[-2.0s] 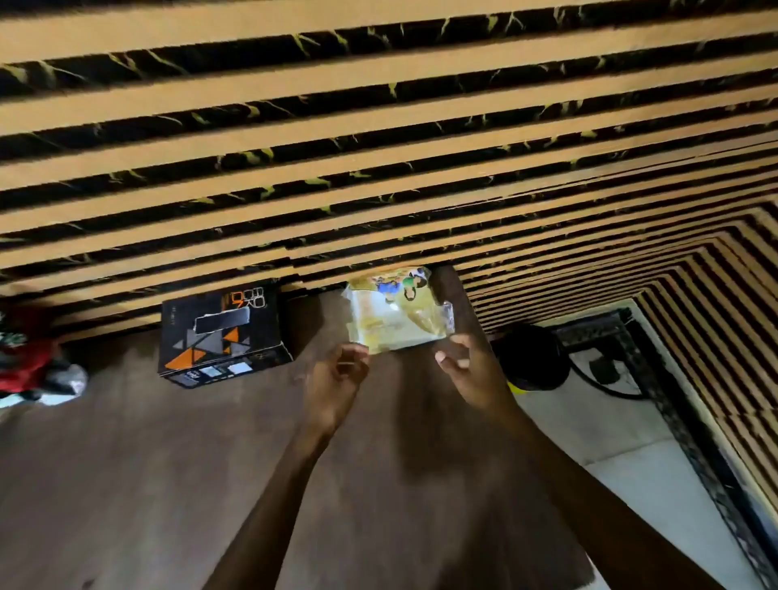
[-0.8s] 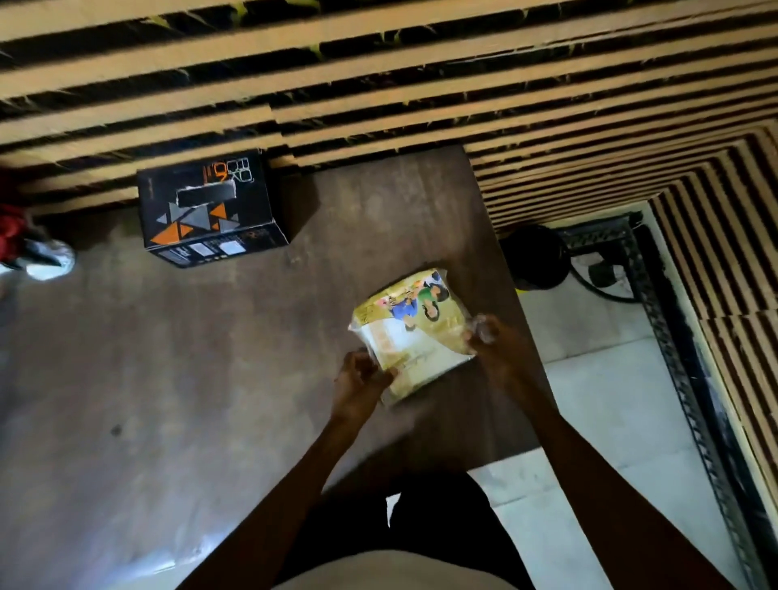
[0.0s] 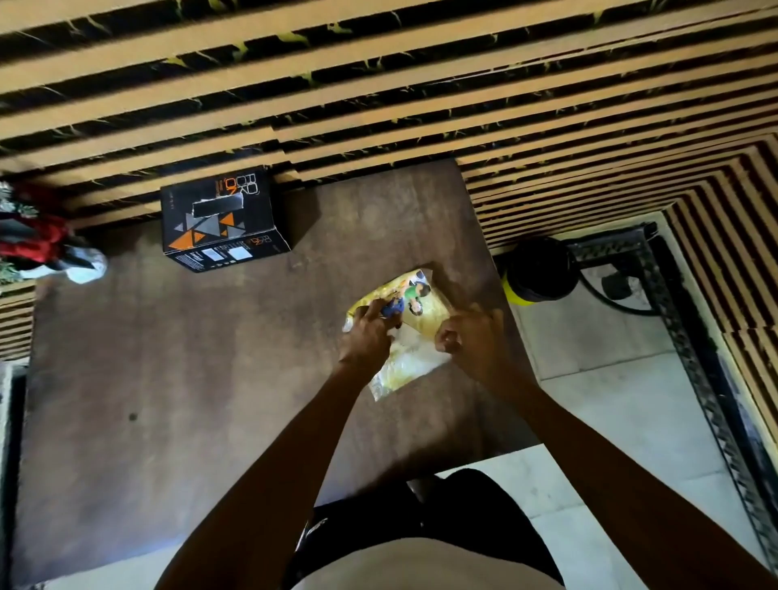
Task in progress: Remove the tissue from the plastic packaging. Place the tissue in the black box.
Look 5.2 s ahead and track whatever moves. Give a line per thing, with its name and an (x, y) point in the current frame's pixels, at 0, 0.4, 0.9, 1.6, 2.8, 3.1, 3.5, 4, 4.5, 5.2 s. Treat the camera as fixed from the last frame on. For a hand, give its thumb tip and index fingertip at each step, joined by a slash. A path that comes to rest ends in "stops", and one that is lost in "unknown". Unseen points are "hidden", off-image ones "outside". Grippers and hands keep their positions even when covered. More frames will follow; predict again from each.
yellow and clear plastic packaging: (401, 328) (414, 327) (431, 330) (420, 330) (391, 298) (429, 299) stops
stack of white tissues with orange border: (408, 349) (414, 343) (428, 342) (429, 347) (485, 333) (456, 392) stops
black box with orange triangles: (224, 220) (224, 220) (224, 220) (224, 220) (224, 220) (224, 220) (224, 220) (224, 220) (226, 224) (249, 379)
left hand: (390, 338)/(399, 320) (429, 379)/(430, 380) (449, 357)/(444, 364) (406, 335)/(399, 324) (361, 323)/(354, 324) (378, 320)/(374, 324) (373, 321)/(359, 318) (213, 277)/(213, 274) (180, 242)/(176, 238) (198, 438)/(183, 414)
right hand: (453, 342)/(446, 346) (480, 367)/(480, 369) (468, 360)/(464, 364) (434, 332)/(439, 327) (513, 340)/(508, 315) (473, 386)/(478, 362) (477, 346)/(489, 325) (297, 262)/(314, 248) (229, 224)/(270, 209) (273, 427)/(294, 370)

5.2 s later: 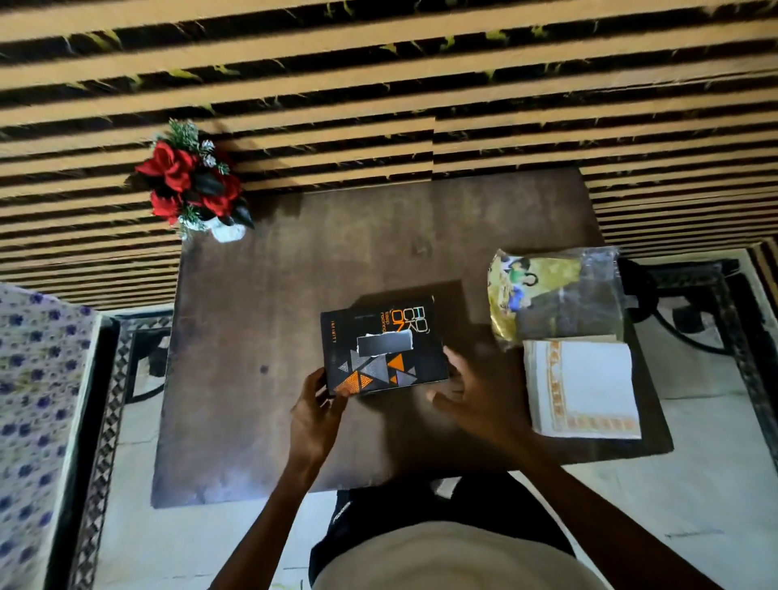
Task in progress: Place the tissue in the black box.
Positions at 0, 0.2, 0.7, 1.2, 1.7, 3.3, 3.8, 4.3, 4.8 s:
stack of white tissues with orange border: (581, 388) (581, 388) (581, 388) (581, 388) (581, 388) (583, 381) (501, 369) (477, 376) (462, 383)
black box with orange triangles: (383, 348) (382, 345) (385, 342) (385, 343) (376, 343) (370, 347) (362, 345) stops
left hand: (349, 393)/(331, 370) (379, 386)/(333, 333) (419, 381)/(401, 297) (419, 383)/(400, 297) (434, 349)/(438, 324) (441, 413)/(446, 319) (433, 374)/(446, 314) (430, 412)/(442, 320) (431, 361)/(437, 344)
right hand: (428, 391)/(442, 343) (442, 378)/(456, 338) (442, 327)/(437, 312) (468, 337)/(463, 314) (471, 357)/(479, 339) (612, 387)/(613, 349) (530, 386)/(521, 374) (514, 397)/(493, 389) (476, 383)/(479, 380)

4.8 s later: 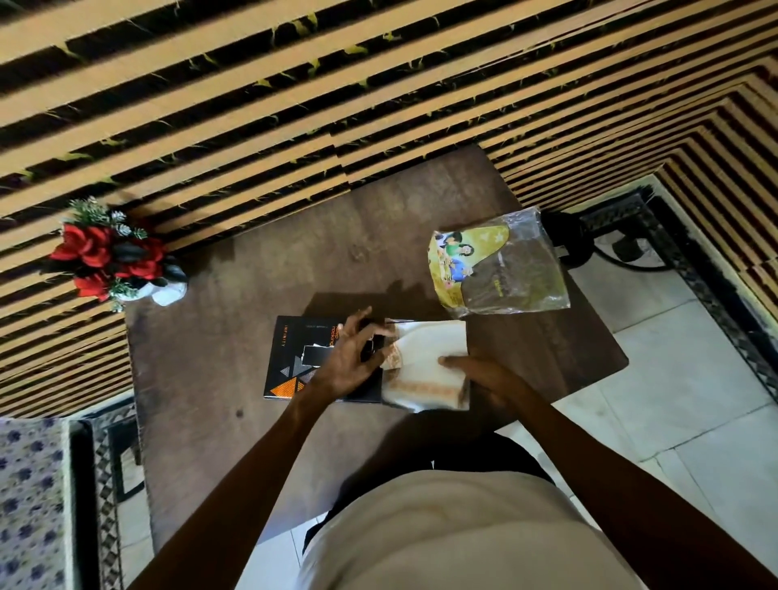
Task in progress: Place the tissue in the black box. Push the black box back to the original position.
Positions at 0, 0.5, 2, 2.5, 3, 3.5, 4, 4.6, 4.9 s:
stack of white tissues with orange border: (425, 364) (423, 375) (394, 361) hidden hidden hidden hidden hidden hidden
black box with orange triangles: (326, 359) (323, 358) (321, 357) (322, 361) (329, 364) (325, 368) (334, 367) (327, 344) (313, 263)
left hand: (388, 351)/(390, 334) (390, 359)/(397, 348) (378, 390)/(371, 311) (356, 411)/(347, 322) (391, 394)/(383, 313) (385, 369)/(382, 341) (303, 355)/(266, 336) (289, 355)/(269, 342) (269, 266)/(258, 257)
right hand: (437, 359)/(441, 356) (432, 360)/(443, 353) (393, 377)/(396, 358) (374, 366)/(370, 361) (413, 352)/(427, 346) (415, 354)/(417, 355) (376, 347)/(386, 328) (348, 341)/(351, 308) (326, 255)/(336, 226)

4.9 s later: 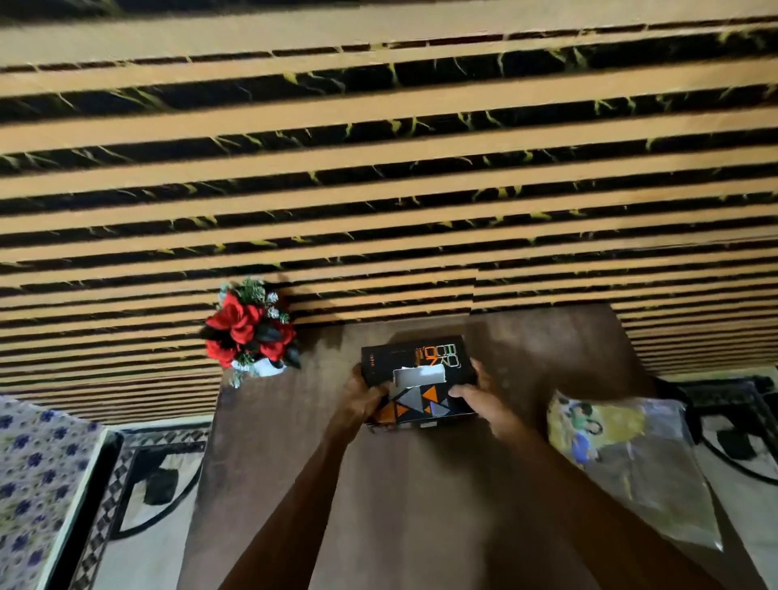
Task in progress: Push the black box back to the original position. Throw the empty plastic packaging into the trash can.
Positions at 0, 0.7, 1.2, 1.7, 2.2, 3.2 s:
yellow and clear plastic packaging: (635, 460) (635, 460) (628, 458) (738, 483) outside (648, 409)
black box with orange triangles: (418, 382) (406, 339) (397, 338) (397, 338) (397, 338) hidden
left hand: (391, 388)/(378, 369) (387, 335)/(360, 310) (583, 462)/(550, 415) (776, 573)/(771, 561) outside (660, 403)/(652, 397)
right hand: (451, 393)/(464, 362) (445, 334)/(457, 322) (596, 497)/(617, 478) (762, 508)/outside outside (650, 412)/(647, 399)

